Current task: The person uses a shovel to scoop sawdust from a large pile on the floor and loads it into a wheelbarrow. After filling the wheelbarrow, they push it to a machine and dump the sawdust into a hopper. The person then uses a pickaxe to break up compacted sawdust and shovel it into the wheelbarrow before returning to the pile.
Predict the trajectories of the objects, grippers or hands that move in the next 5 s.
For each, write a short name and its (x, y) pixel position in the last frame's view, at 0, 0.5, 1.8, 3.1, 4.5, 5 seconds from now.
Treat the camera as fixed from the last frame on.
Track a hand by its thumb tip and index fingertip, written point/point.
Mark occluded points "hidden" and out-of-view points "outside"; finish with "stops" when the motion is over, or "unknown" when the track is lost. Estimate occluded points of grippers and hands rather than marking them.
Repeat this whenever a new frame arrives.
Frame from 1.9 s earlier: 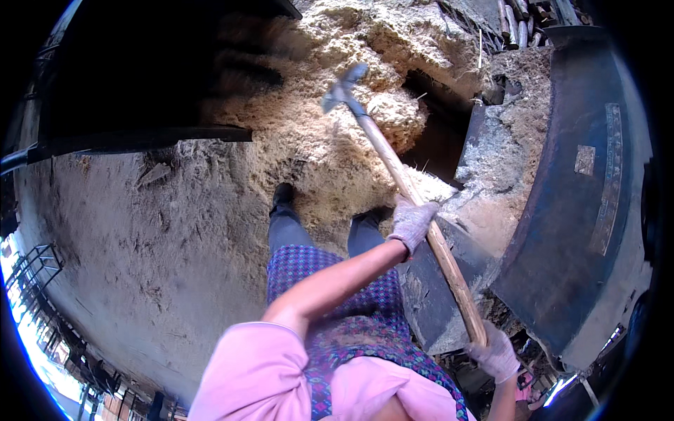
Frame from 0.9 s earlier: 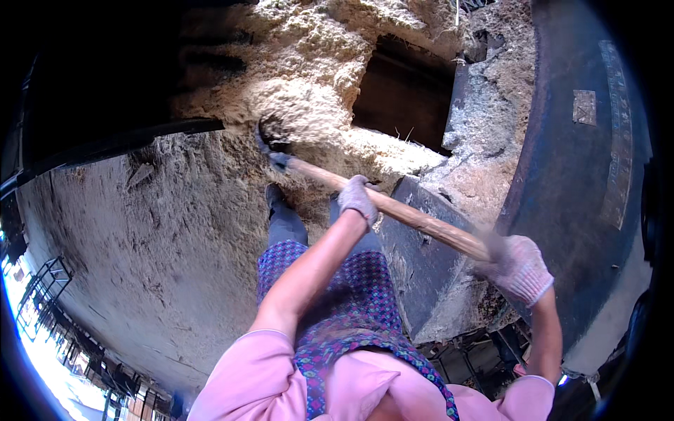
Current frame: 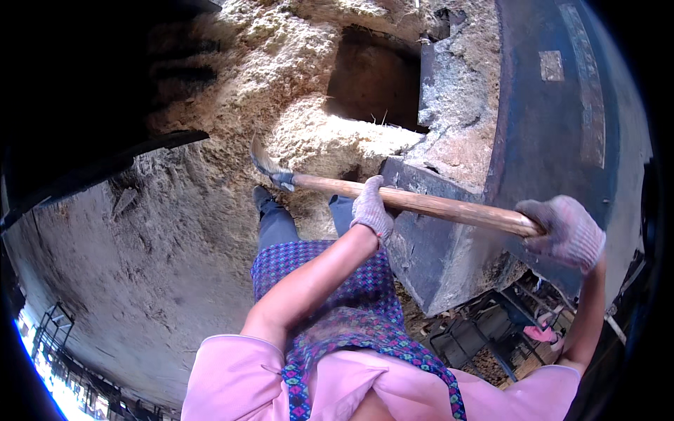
long wooden-handled hoe: (395, 199) (426, 169) (358, 113) (365, 100) (294, 8) (313, 88)
left hand: (378, 175)/(382, 182) (410, 151)/(415, 155) (360, 110)/(358, 123) (376, 113)/(368, 122) (301, 11)/(290, 15) (321, 92)/(306, 95)
right hand: (531, 243)/(525, 216) (546, 197)/(542, 173) (473, 184)/(472, 169) (429, 231)/(428, 229) (331, 79)/(338, 88) (362, 179)/(365, 175)

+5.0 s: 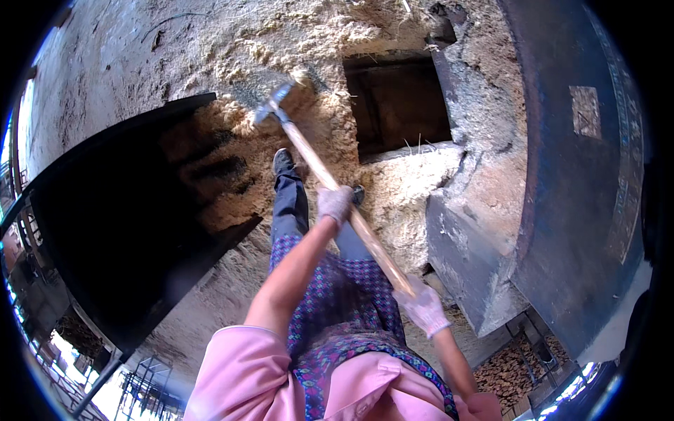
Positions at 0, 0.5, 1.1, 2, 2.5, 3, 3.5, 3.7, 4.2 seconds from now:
long wooden-handled hoe: (339, 198) (414, 244) (346, 257) (400, 293) (440, 348) (426, 387) (480, 385) (494, 368) (498, 317)
left hand: (348, 188)/(336, 189) (429, 241)/(418, 242) (362, 246)/(348, 243) (405, 261)/(404, 263) (438, 304)/(436, 305) (425, 345)/(419, 351) (346, 296)/(340, 299) (308, 308)/(304, 307) (294, 343)/(279, 335)
right hand: (395, 295)/(400, 280) (460, 360)/(467, 339) (399, 353)/(408, 338) (452, 368)/(463, 349) (446, 415)/(461, 405) outside (503, 381)/(500, 380) (522, 364)/(520, 361) (532, 322)/(532, 320)

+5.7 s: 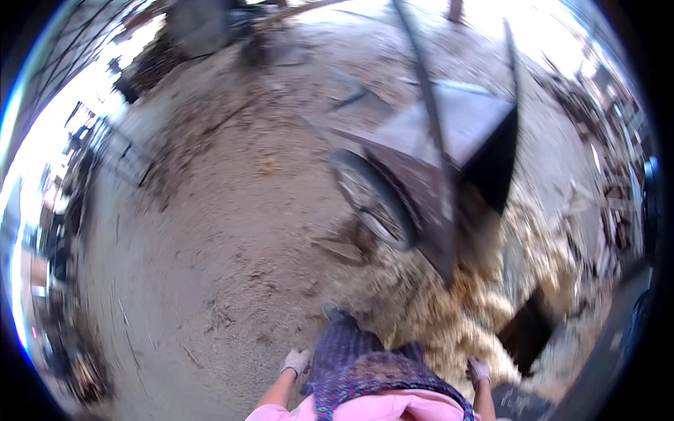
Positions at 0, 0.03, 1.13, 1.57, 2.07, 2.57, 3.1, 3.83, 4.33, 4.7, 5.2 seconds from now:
two-wheeled metal wheelbarrow: (442, 168) (442, 168) (412, 115) (395, 83) (389, 55) (382, 26) (416, 59) (416, 53) (407, 66) (396, 86) (375, 82)
left hand: (312, 347)/(309, 348) (312, 341)/(309, 342) (233, 215)/(233, 221) (250, 107)/(250, 110) (340, 11)/(349, 14) outside outside outside outside outside (276, 8)/(270, 6)
right hand: (472, 347)/(471, 351) (476, 339)/(475, 342) (454, 8)/(471, 9) outside/(436, 4) unknown

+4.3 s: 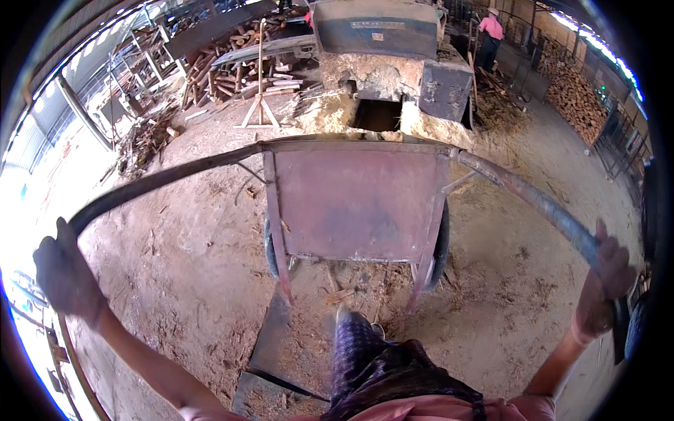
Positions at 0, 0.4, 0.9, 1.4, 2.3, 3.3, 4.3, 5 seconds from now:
two-wheeled metal wheelbarrow: (356, 195) (376, 324) (451, 389) (417, 384) (370, 368) (370, 288) (440, 216) (516, 193)
left hand: (67, 222)/(64, 247) (133, 403)/(121, 406) outside outside outside (180, 401)/(182, 396) (256, 196)/(257, 195) (358, 144)/(356, 144)
right hand: (623, 266)/(627, 230) (574, 387)/(581, 360) (561, 407)/(563, 392) (546, 413)/(550, 410) outside (297, 379)/(299, 382) (317, 347)/(314, 351) (443, 284)/(437, 290)

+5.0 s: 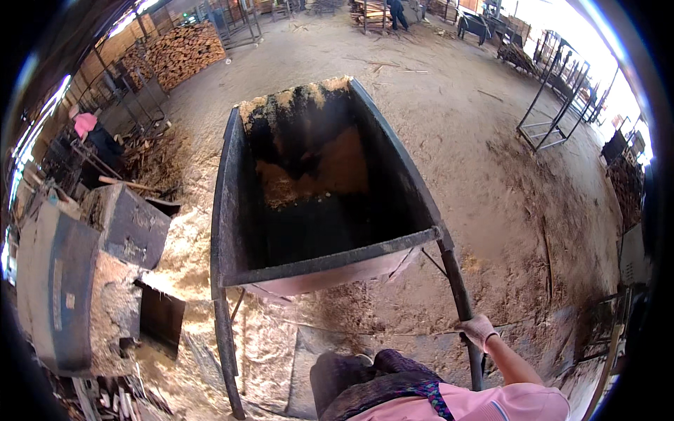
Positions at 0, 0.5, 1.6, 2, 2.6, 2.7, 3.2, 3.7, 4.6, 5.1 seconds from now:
two-wheeled metal wheelbarrow: (321, 200) (300, 117) (301, 41) (300, 27) (296, 15) (296, 14) (294, 8) (292, 5) (285, 2) (284, 2)
left hand: (244, 418)/(244, 418) (204, 276)/(200, 281) (245, 97)/(241, 99) (256, 64)/(253, 68) (265, 39)/(261, 43) (267, 37)/(263, 41) (270, 26)/(270, 27) (274, 21)/(273, 22) (270, 17)/(267, 18) (262, 17)/(260, 17)
right hand: (455, 327)/(459, 331) (411, 200)/(416, 207) (358, 62)/(362, 66) (348, 49)/(351, 51) (336, 27)/(339, 29) (336, 26)/(339, 27) (329, 17)/(331, 18) (323, 12)/(325, 14) (308, 9)/(309, 10) (293, 12)/(294, 12)

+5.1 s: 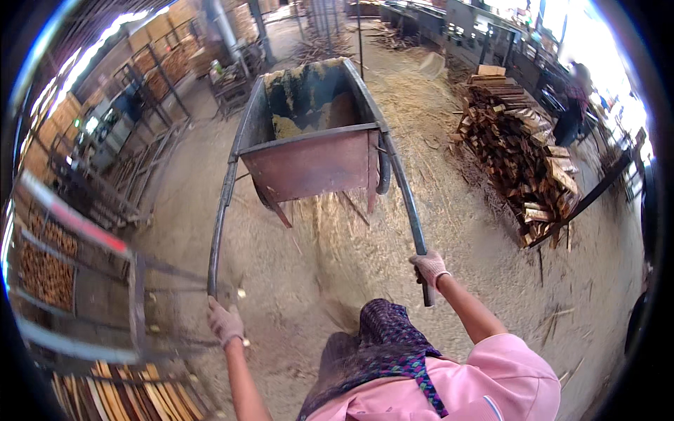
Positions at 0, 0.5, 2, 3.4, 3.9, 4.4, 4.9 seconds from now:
two-wheeled metal wheelbarrow: (311, 132) (308, 96) (307, 87) (264, 117) (256, 111) (274, 106) (275, 109)
left hand: (230, 307)/(215, 299) (308, 167)/(303, 168) (230, 139)/(230, 142) (170, 177)/(170, 176) (216, 128)/(216, 117) (234, 125)/(233, 121) (221, 137)/(217, 136)
right hand: (408, 259)/(415, 265) (287, 184)/(289, 187) (275, 111)/(273, 118) (238, 192)/(241, 201) (252, 181)/(257, 192) (306, 209)/(303, 215) (336, 172)/(334, 180)

